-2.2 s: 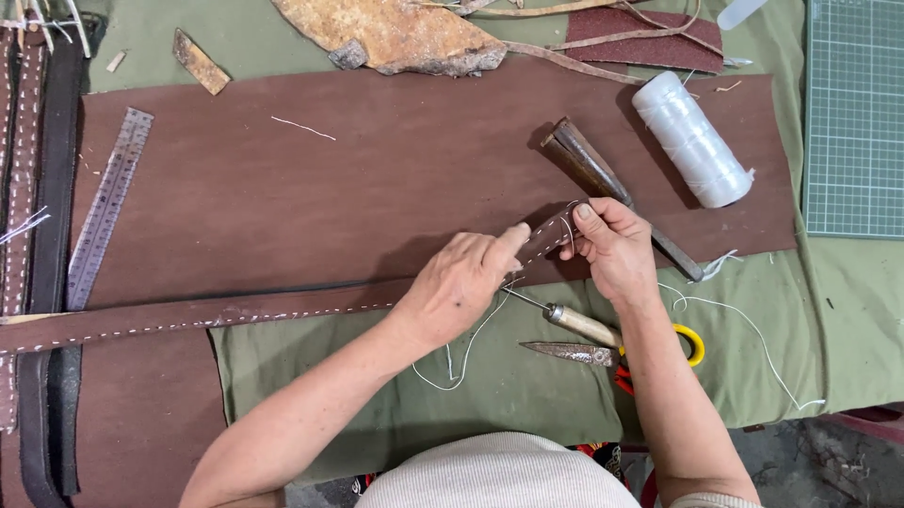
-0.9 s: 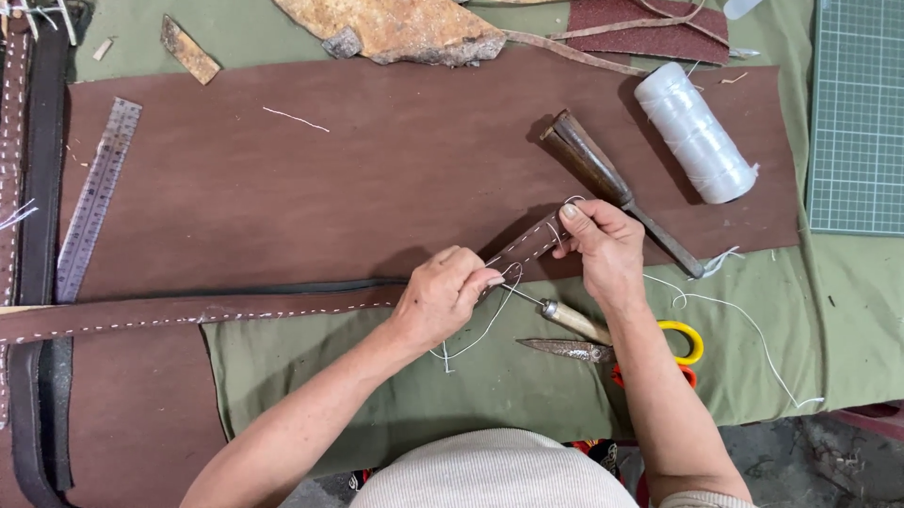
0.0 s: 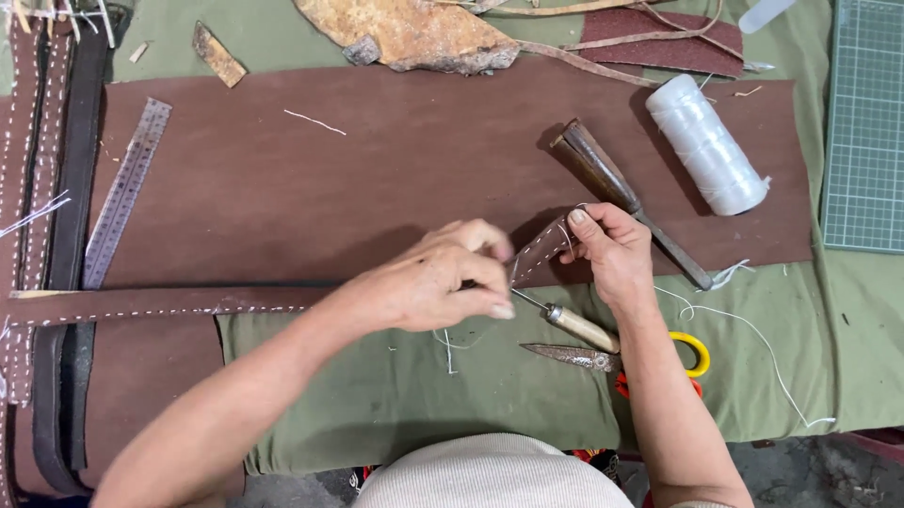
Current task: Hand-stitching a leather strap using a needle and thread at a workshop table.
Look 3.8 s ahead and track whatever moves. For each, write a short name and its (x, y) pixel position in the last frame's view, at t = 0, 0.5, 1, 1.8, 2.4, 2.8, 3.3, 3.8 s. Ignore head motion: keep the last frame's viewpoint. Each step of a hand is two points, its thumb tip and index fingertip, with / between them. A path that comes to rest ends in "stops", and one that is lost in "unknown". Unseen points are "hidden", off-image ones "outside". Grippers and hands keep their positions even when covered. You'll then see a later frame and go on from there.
brown leather strap with white stitching: (311, 299) (333, 290) (328, 291) stops
needle with white thread: (508, 282) (522, 279) (517, 274) (502, 280) (488, 284) (472, 294) (447, 314) (425, 336)
left hand: (506, 311)/(502, 307) (522, 252)/(510, 273) (521, 280)/(506, 292) (499, 286)/(483, 300) (490, 305)/(477, 320) (459, 306)/(450, 324) (433, 316)/(423, 340) (407, 334)/(386, 358)
right hand: (575, 211)/(570, 218) (568, 211)/(566, 222) (564, 211)/(562, 221) (564, 213)/(569, 219) (550, 210)/(553, 214) (547, 210)/(552, 213) (538, 212)/(542, 216) (534, 213)/(536, 219)

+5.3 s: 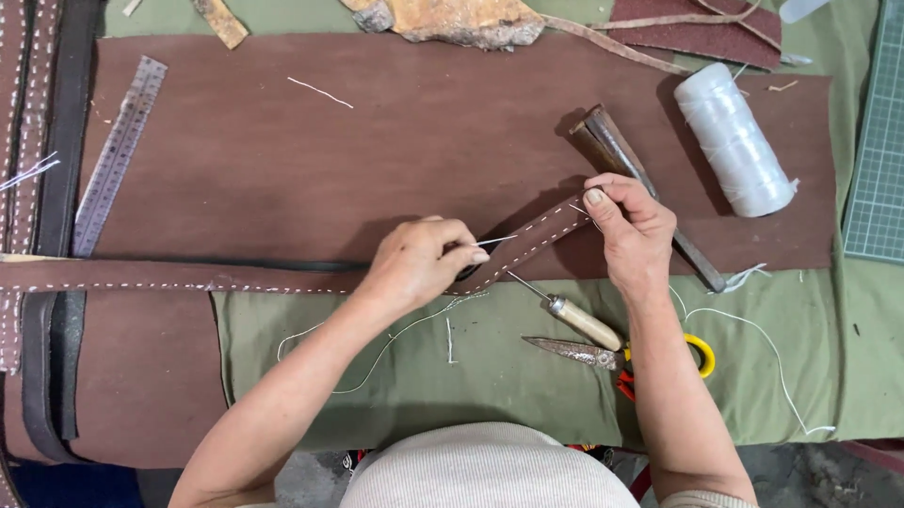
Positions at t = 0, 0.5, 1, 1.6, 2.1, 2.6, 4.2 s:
needle with white thread: (487, 241) (515, 243) (467, 271) (481, 319) (490, 293) (503, 256) (675, 335)
left hand: (480, 254)/(475, 253) (510, 244)/(516, 260) (466, 273)/(477, 284) (480, 188)/(475, 172) (562, 181)/(552, 190) (509, 142)/(502, 162) (512, 131)/(502, 156)
right hand: (586, 191)/(587, 193) (577, 195)/(578, 200) (573, 190)/(595, 164) (503, 320)/(491, 305) (513, 291)/(494, 280) (530, 239)/(525, 235) (776, 369)/(776, 348)

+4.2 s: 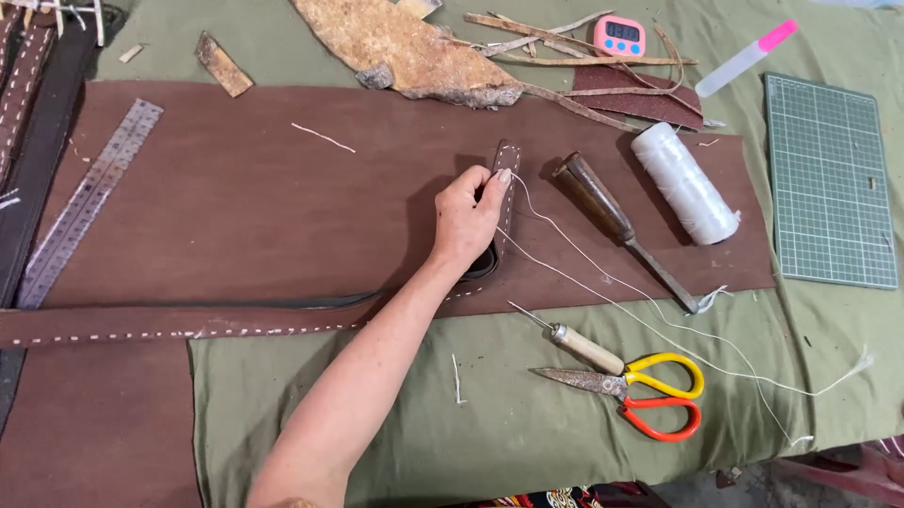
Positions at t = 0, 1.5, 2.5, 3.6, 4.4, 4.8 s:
brown leather strap with white stitching: (311, 319) (319, 321) (329, 309) (346, 308) (342, 312) (331, 317)
needle with white thread: (678, 346) (489, 249) (503, 293) (517, 367) (585, 460) outside
right hand: (774, 364)/(771, 344) (500, 259)/(481, 254) (517, 310)/(499, 303) (508, 407)/(489, 397) (594, 494)/(571, 489) outside

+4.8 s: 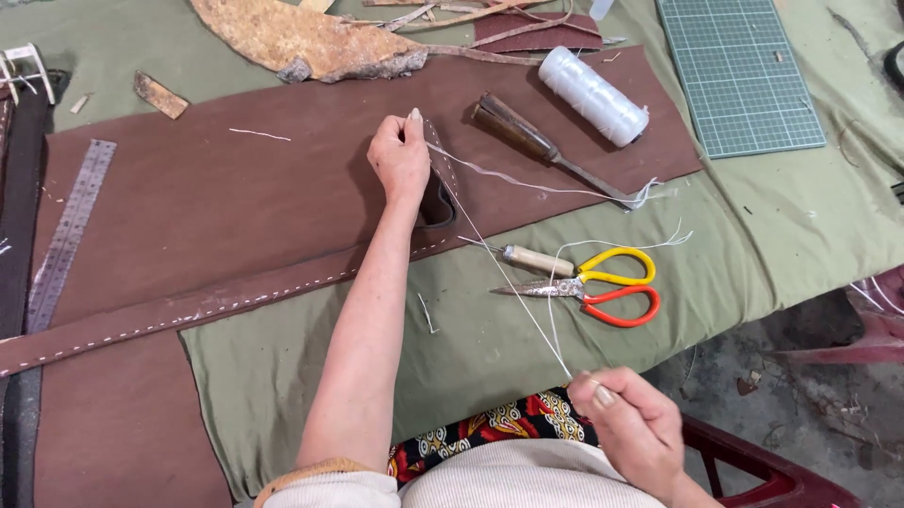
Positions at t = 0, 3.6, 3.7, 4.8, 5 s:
brown leather strap with white stitching: (299, 278) (303, 271) (299, 271) (297, 210) (292, 217)
needle with white thread: (568, 374) (522, 244) stops
left hand: (412, 113)/(411, 142) (460, 110)/(453, 132) (494, 125)/(486, 137) (346, 215)/(339, 190) (379, 204)/(376, 196)
right hand: (599, 398)/(579, 397) (760, 206)/(757, 203) (579, 175)/(576, 124) (517, 187)/(514, 178) (516, 189)/(515, 178)

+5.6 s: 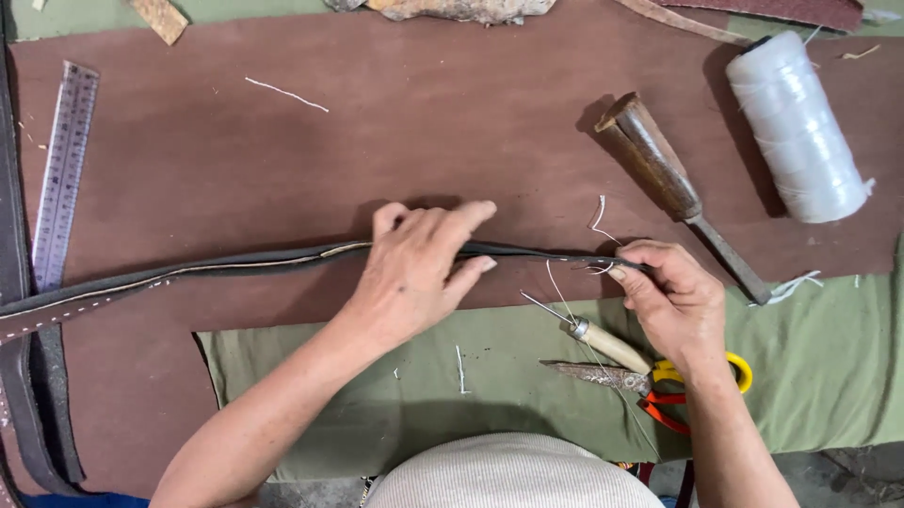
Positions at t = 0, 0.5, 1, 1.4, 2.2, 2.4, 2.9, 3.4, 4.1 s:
brown leather strap with white stitching: (346, 251) (345, 267) (353, 276) (344, 279) stops
chisel with dark wooden handle: (679, 199) (679, 199) (679, 199) (679, 199) (679, 199) (679, 199) (693, 181) (824, 275) (720, 141)
left hand: (483, 262)/(488, 208) (502, 244)/(500, 251) (500, 251)/(496, 256) (498, 251)/(494, 257) (492, 249)/(488, 261) (492, 249)/(491, 261) (499, 249)/(496, 254) stops
right hand: (616, 265)/(622, 257) (625, 258)/(620, 253) (584, 279)/(588, 255) (643, 261)/(645, 258) (853, 339)/(801, 321) outside (655, 199)/(680, 157) outside/(880, 256) (686, 156)/(724, 102)

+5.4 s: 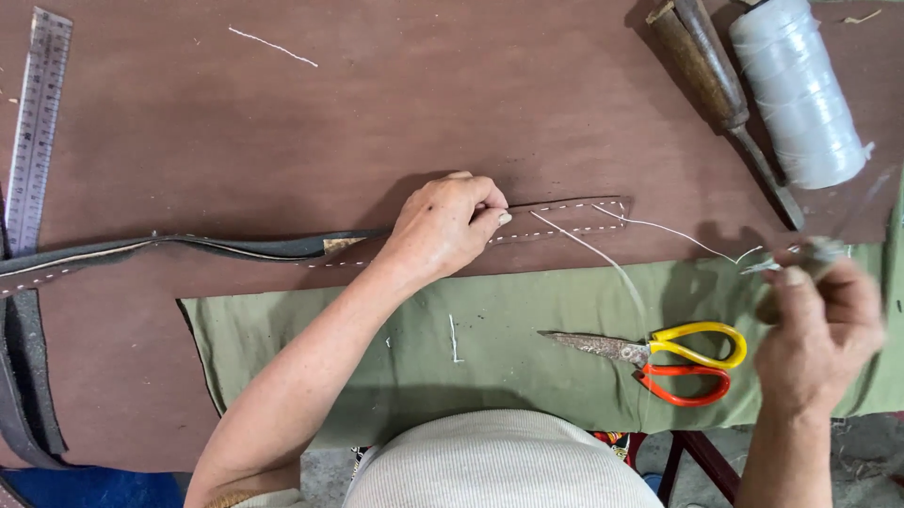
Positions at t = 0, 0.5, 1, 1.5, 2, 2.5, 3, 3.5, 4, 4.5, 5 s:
brown leather strap with white stitching: (339, 253) (341, 252) (344, 250) (334, 255) (313, 254) (340, 278) (314, 268) (297, 263) (307, 270) (308, 267) (267, 285)
needle with white thread: (619, 271) (619, 271) (619, 271) (619, 271) (619, 271) (556, 293) (555, 283) (604, 355) stops
awl with pale wooden handle: (819, 254) (609, 290) (575, 290) (572, 313) (572, 352) (580, 327) (573, 341) (499, 375) (662, 263) (716, 350) hidden
left hand: (497, 215)/(494, 223) (495, 219)/(497, 224) (501, 221)/(506, 224) (513, 214)/(510, 221) (513, 257)/(519, 255) (519, 286)/(528, 281) (503, 240)/(505, 239) (508, 226)/(510, 226) (502, 262)/(518, 249) (507, 239)/(509, 239) (502, 257)/(507, 255)
right hand: (793, 272)/(808, 257) (604, 319)/(618, 266) (570, 311)/(578, 266) (571, 335)/(573, 298) (526, 349)/(551, 357) (549, 303)/(560, 300) (550, 356)/(525, 333) (483, 391)/(451, 371) (618, 238)/(622, 240) (684, 374)/(667, 361) (519, 293)/(504, 268)

